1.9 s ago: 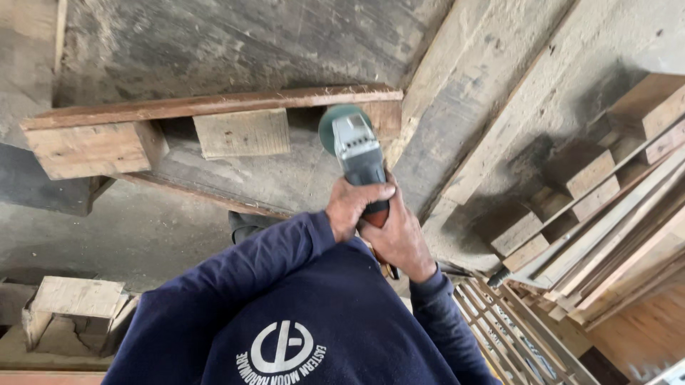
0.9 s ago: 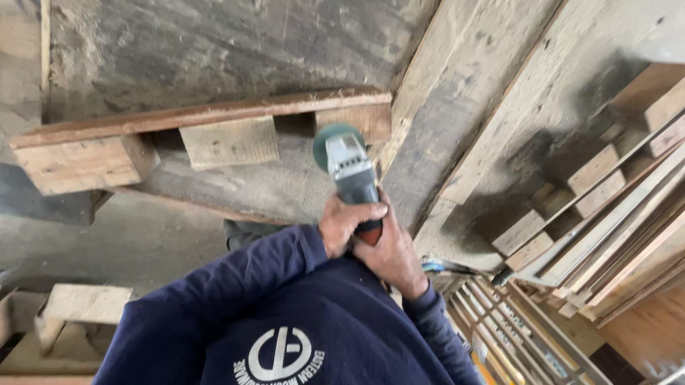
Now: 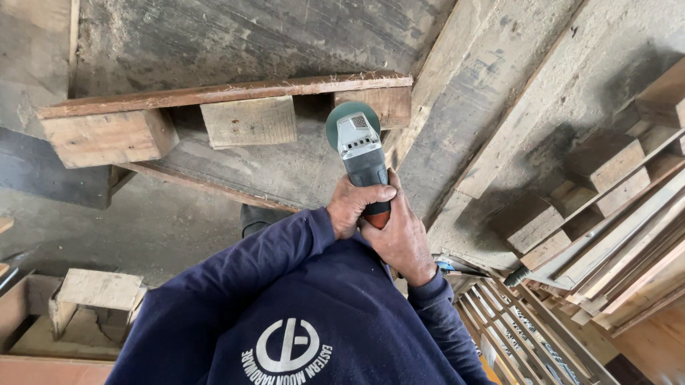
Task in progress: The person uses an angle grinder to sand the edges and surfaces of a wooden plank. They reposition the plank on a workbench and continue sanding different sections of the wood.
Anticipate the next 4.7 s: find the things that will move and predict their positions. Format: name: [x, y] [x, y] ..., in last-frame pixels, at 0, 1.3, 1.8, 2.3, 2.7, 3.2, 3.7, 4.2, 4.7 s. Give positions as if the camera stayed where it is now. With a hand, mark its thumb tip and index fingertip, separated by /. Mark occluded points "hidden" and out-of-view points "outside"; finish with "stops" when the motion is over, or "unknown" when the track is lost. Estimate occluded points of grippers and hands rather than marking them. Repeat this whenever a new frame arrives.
angle grinder with green disc: [364, 163] [361, 170] [398, 168] [416, 169] [414, 160] [413, 151] [411, 165] [412, 144] [405, 165]
left hand: [389, 190]/[388, 179] [386, 199]/[384, 185] [421, 202]/[418, 188] [438, 202]/[437, 189] [435, 194]/[433, 181] [436, 187]/[433, 175] [441, 184]/[435, 174] [439, 185]/[436, 178] [436, 187]/[432, 175]
right hand: [365, 219]/[395, 166] [358, 222]/[392, 173] [387, 222]/[425, 177] [403, 223]/[444, 181] [402, 216]/[442, 174] [403, 209]/[443, 163] [399, 210]/[438, 161] [406, 209]/[439, 166] [401, 214]/[435, 160]

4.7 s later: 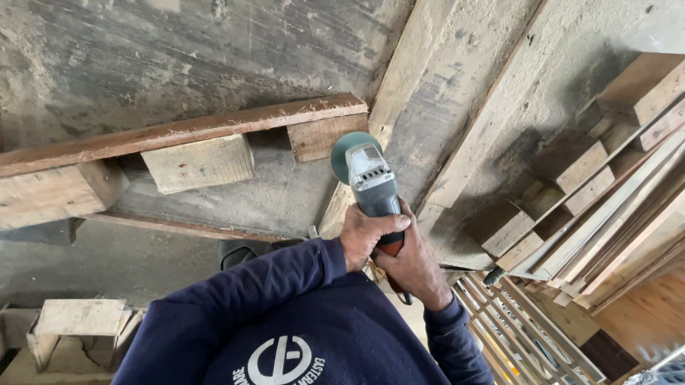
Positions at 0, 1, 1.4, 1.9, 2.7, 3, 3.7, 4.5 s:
angle grinder with green disc: [374, 190] [367, 178] [372, 189] [390, 188] [381, 191] [341, 197] [342, 186] [337, 184]
left hand: [405, 212]/[401, 198] [398, 211]/[397, 198] [402, 212]/[401, 200] [417, 222]/[412, 211] [405, 224]/[400, 207] [367, 227]/[363, 211] [361, 220]/[366, 200] [355, 219]/[356, 196]
right hand: [373, 242]/[404, 182] [372, 240]/[403, 184] [371, 244]/[403, 188] [382, 248]/[412, 199] [376, 249]/[395, 197] [336, 258]/[363, 202] [333, 245]/[375, 194] [331, 245]/[368, 192]

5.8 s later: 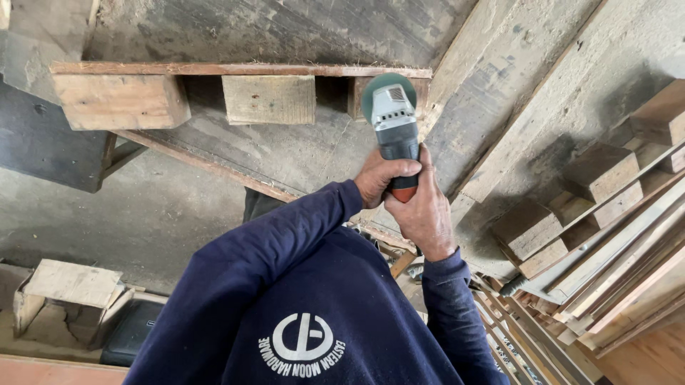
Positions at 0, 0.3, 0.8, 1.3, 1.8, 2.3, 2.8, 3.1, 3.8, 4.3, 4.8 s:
angle grinder with green disc: [396, 135] [395, 136] [399, 125] [318, 99] [207, 89] [140, 81] [105, 86] [79, 88] [222, 104] [273, 150] [266, 147]
left hand: [415, 165]/[419, 151] [416, 167]/[421, 152] [420, 159]/[426, 144] [346, 123]/[353, 108] [233, 108]/[247, 90] [164, 98]/[181, 80] [127, 104]/[144, 82] [94, 102]/[117, 82] [246, 130]/[258, 113] [295, 178]/[304, 165] [289, 175]/[300, 164]
right hand: [388, 195]/[428, 144] [389, 194]/[427, 142] [395, 185]/[431, 130] [327, 167]/[349, 96] [242, 159]/[237, 78] [184, 149]/[165, 68] [155, 151]/[134, 71] [136, 150]/[108, 68] [236, 176]/[249, 101] [277, 216]/[307, 159] [277, 215]/[307, 157]

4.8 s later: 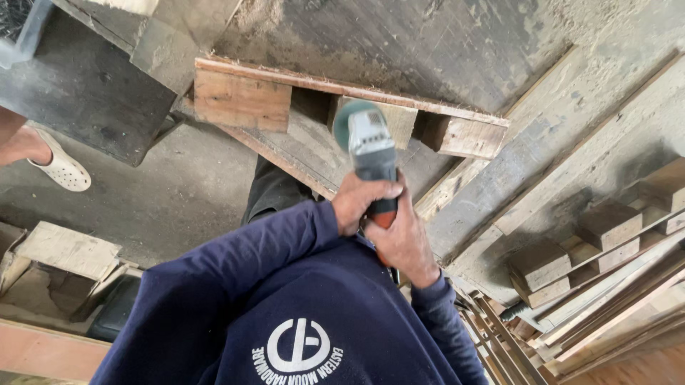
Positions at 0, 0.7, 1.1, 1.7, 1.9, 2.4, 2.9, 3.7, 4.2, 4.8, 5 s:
angle grinder with green disc: [372, 159] [370, 157] [365, 170] [363, 153] [366, 176] [388, 150] [386, 171] [391, 171] [362, 173] [402, 181] [416, 182]
left hand: [395, 191]/[398, 181] [392, 191]/[395, 181] [390, 201]/[392, 187] [388, 195]/[390, 182] [394, 195]/[395, 182] [410, 190]/[411, 178] [414, 197]/[415, 184] [419, 193]/[420, 179] [386, 204]/[387, 187] [424, 212]/[424, 199] [436, 213]/[435, 199]
right hand: [370, 224]/[402, 175] [368, 223]/[399, 171] [364, 232]/[390, 178] [365, 224]/[395, 168] [367, 230]/[392, 169] [381, 221]/[412, 171] [381, 227]/[415, 171] [389, 224]/[420, 167] [366, 233]/[394, 176] [395, 235]/[429, 187] [404, 235]/[441, 188]

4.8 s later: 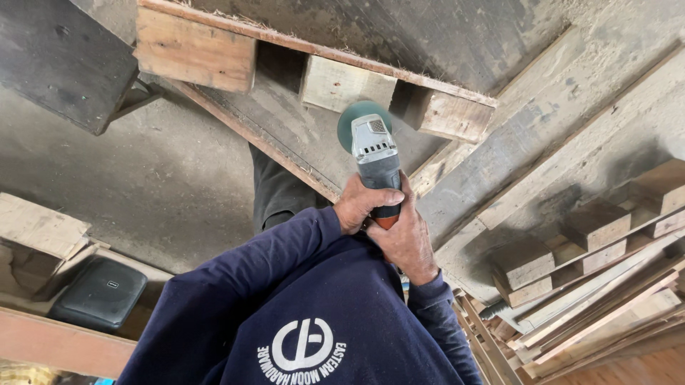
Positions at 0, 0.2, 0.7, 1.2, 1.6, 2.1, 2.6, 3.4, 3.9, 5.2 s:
angle grinder with green disc: [377, 163] [391, 163] [412, 155] [397, 143] [404, 125] [396, 145] [394, 116] [390, 140] [397, 123] [378, 129]
left hand: [398, 195]/[400, 182] [411, 197]/[412, 182] [429, 191]/[431, 178] [420, 181]/[419, 168] [420, 175]/[420, 164] [423, 170]/[424, 158] [414, 166]/[415, 157] [417, 167]/[418, 156] [416, 167]/[417, 156] [406, 159]/[412, 145]
right hand: [368, 220]/[405, 169] [379, 220]/[418, 170] [395, 211]/[434, 167] [381, 204]/[426, 160] [382, 193]/[429, 148] [379, 193]/[430, 140] [376, 190]/[424, 141] [373, 193]/[418, 144] [382, 192]/[423, 147] [375, 192]/[418, 135]

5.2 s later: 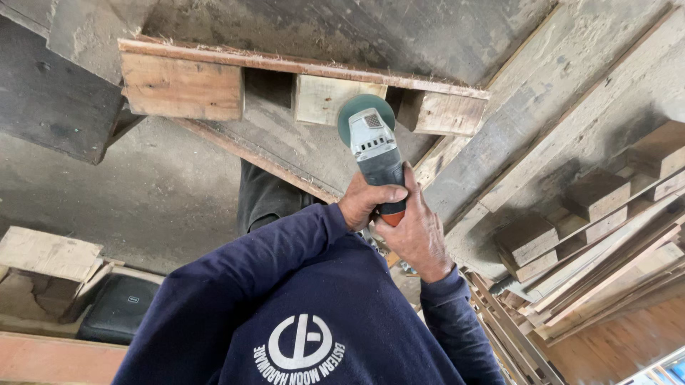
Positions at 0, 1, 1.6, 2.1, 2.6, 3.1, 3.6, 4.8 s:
angle grinder with green disc: [377, 158] [389, 155] [388, 139] [345, 141] [406, 147] [394, 177] [393, 156] [432, 163]
left hand: [406, 187]/[410, 169] [410, 188]/[415, 167] [415, 172]/[424, 152] [372, 176]/[380, 154] [430, 185]/[431, 168] [422, 200]/[420, 184] [417, 194]/[416, 182] [450, 197]/[448, 183]
right hand: [380, 217]/[415, 160] [384, 210]/[422, 161] [387, 199]/[426, 140] [358, 203]/[387, 143] [400, 209]/[438, 157] [387, 227]/[422, 174] [388, 223]/[420, 173] [414, 219]/[448, 176]

